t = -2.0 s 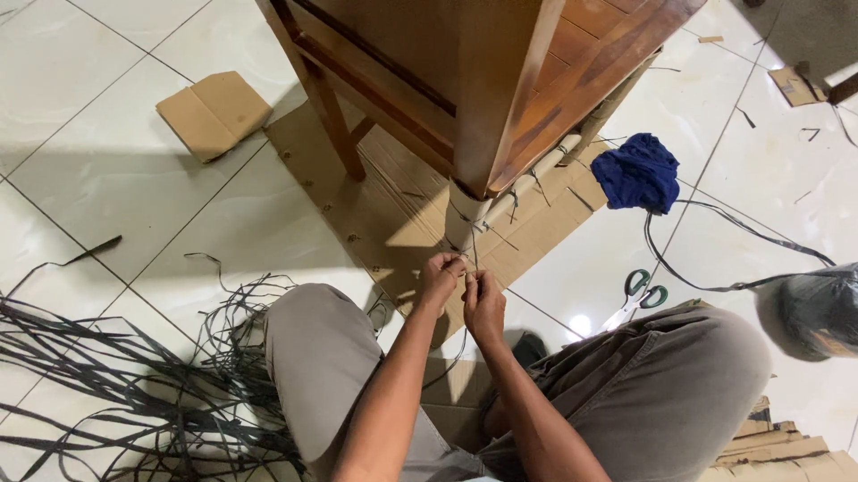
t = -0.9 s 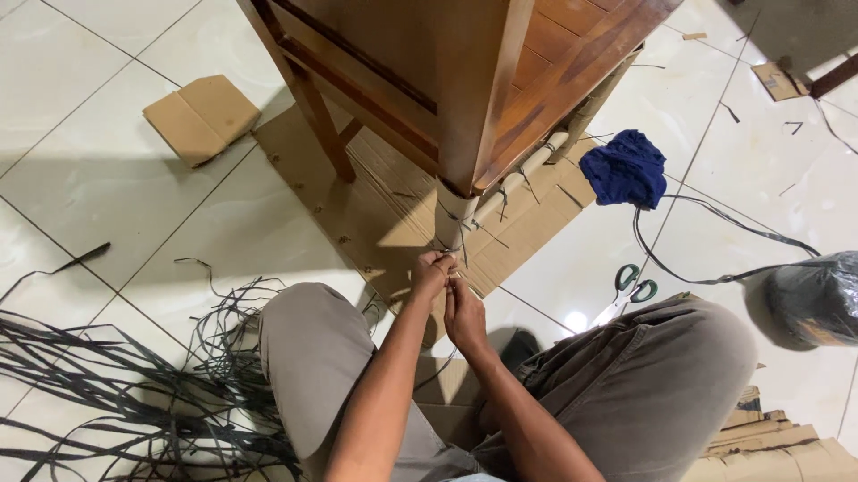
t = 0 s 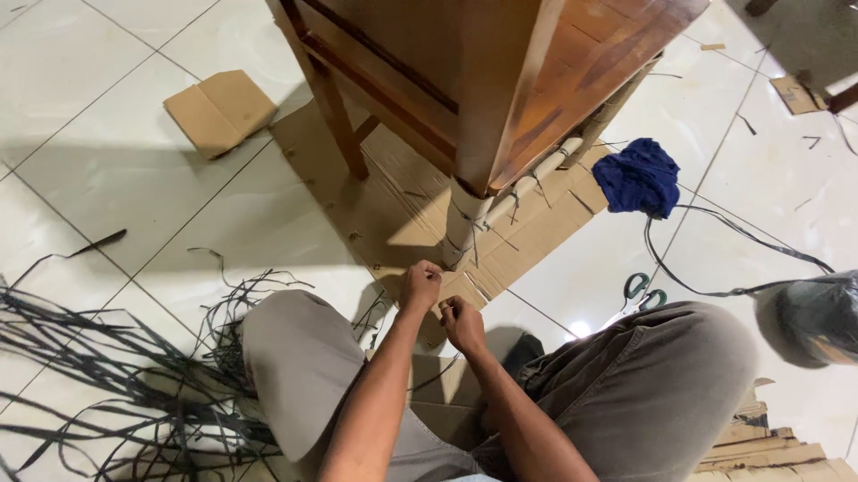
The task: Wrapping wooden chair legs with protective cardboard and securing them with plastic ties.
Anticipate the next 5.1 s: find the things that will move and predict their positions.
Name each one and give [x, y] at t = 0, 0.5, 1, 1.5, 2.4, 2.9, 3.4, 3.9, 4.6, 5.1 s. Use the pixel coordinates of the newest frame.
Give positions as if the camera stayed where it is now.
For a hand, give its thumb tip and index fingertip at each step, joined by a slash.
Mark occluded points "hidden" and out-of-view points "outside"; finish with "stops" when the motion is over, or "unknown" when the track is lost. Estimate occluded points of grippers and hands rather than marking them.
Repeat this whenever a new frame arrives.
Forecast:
black plastic tie: hidden hidden hidden [367, 320] [424, 308] [464, 290] [480, 290] [475, 271] [468, 269] [466, 271]
left hand: [435, 278]/[441, 273] [374, 289]/[380, 284] [330, 323]/[332, 312] [364, 323]/[368, 323] [428, 337]/[431, 329] [461, 320]/[460, 318] [480, 325]/[479, 322] [442, 265]/[444, 266] [449, 246]/[455, 252] [456, 264]/[456, 257]
right hand: [443, 307]/[441, 309] [408, 316]/[410, 319] [393, 326]/[394, 324] [399, 325]/[401, 324] [435, 269]/[431, 276] [475, 280]/[472, 291] [494, 279]/[492, 275] [529, 251]/[531, 250] [490, 248]/[486, 240] [490, 247]/[487, 245]

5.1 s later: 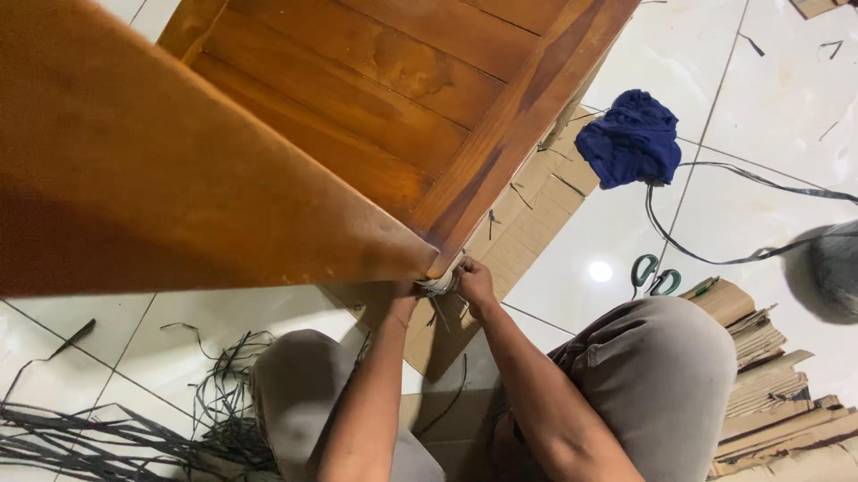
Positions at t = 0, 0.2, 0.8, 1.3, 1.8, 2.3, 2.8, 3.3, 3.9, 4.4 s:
black plastic tie: [437, 295] [437, 291] [429, 302] [429, 312] [430, 308] stops
left hand: [429, 282]/[429, 274] [416, 282]/[418, 284] [426, 299]/[423, 296] [438, 305]/[434, 303] [435, 308]/[431, 306] [429, 314]/[434, 304] [425, 317]/[429, 317] [421, 302]/[420, 301] [424, 295]/[426, 295] [423, 312]/[430, 298]
right hand: [455, 270]/[451, 269] [457, 270]/[454, 269] [444, 307]/[445, 312] [433, 333]/[432, 331] [439, 321]/[439, 318] [435, 310]/[436, 310] [428, 323]/[434, 320] [429, 319]/[435, 320] [432, 309]/[434, 314] [432, 314]/[431, 312]

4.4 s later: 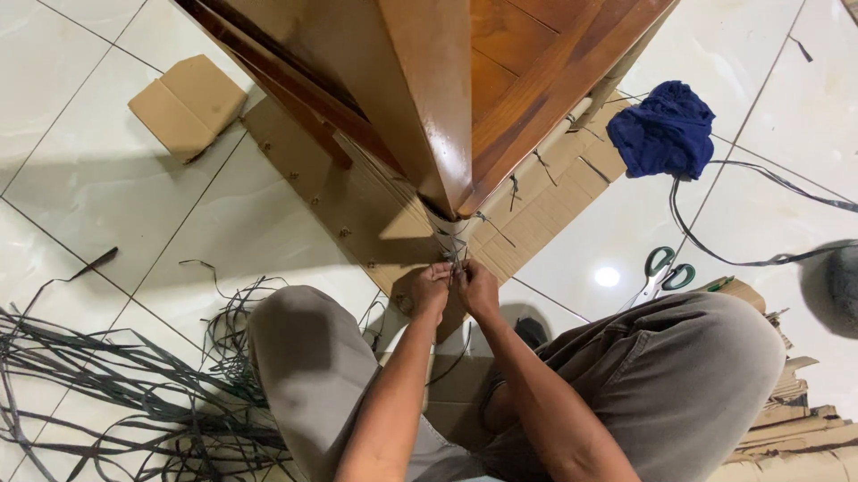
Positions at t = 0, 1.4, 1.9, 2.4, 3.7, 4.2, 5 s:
left hand: [444, 277]/[452, 265] [432, 261]/[431, 260] [429, 259]/[430, 261] [437, 265]/[431, 265] [451, 273]/[450, 272] [461, 276]/[461, 276] [457, 275]/[460, 279]
right hand: [458, 272]/[457, 271] [474, 263]/[477, 262] [477, 264]/[481, 264] [468, 274]/[469, 277] [459, 290]/[459, 298] [474, 277]/[471, 276] [469, 268]/[462, 261]

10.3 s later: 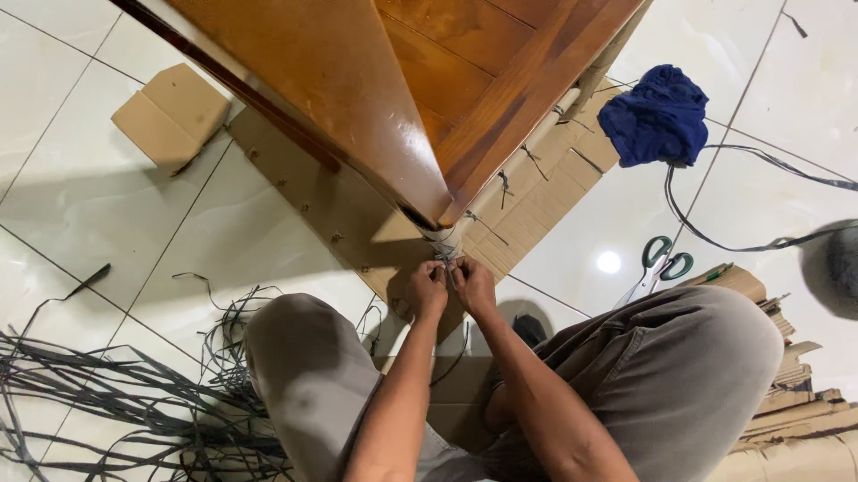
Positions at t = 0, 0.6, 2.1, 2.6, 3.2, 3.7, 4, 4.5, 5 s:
wooden chair: [389, 84] [389, 84] [368, 82] [403, 63] [378, 41] [396, 33] [400, 68] [402, 101] [392, 136]
black plastic tie: [446, 262] [440, 258] [421, 330] [421, 330] [421, 330] hidden hidden hidden hidden
left hand: [440, 269]/[443, 267] [422, 252]/[423, 250] [275, 177]/[269, 172] [123, 36]/[132, 44] [107, 20]/outside [218, 150]/[227, 145] [289, 200]/[309, 237] [333, 256]/[319, 226] [459, 315]/[431, 256]
right hand: [452, 271]/[453, 270] [456, 277]/[457, 275] [407, 276]/[397, 208] [390, 283]/[422, 248] [489, 182]/[492, 157] [617, 73]/[592, 92] [657, 34]/[652, 51] [584, 81]/[666, 39] [688, 22]/outside

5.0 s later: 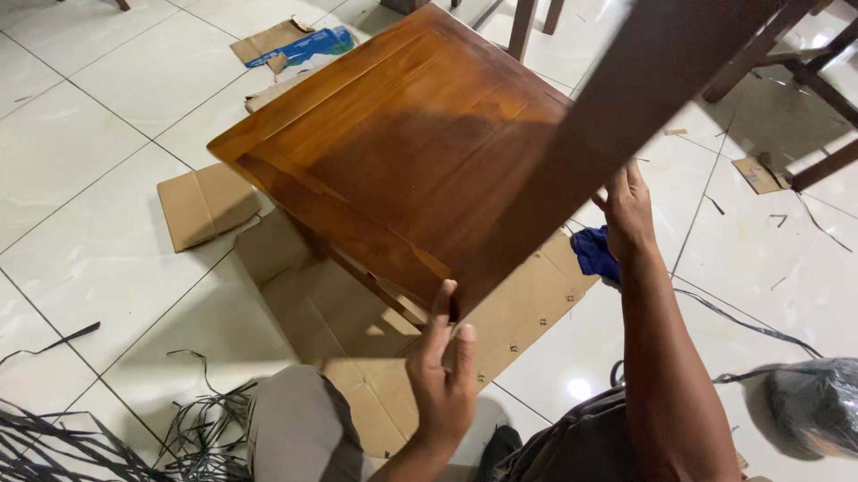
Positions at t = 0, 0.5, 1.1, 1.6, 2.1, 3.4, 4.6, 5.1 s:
left hand: [467, 331]/[449, 284] [462, 351]/[466, 331] [435, 362]/[435, 355] [449, 369]/[446, 366] [410, 387]/[411, 380] [407, 414]/[411, 417] [603, 457]/[607, 453] [614, 468]/[611, 458]
right hand: [618, 158]/[611, 140] [572, 259]/[547, 256] [460, 353]/[449, 355] [452, 363]/[445, 360] [418, 380]/[415, 374] [418, 401]/[418, 403] [614, 442]/[605, 445] [644, 475]/[646, 473]

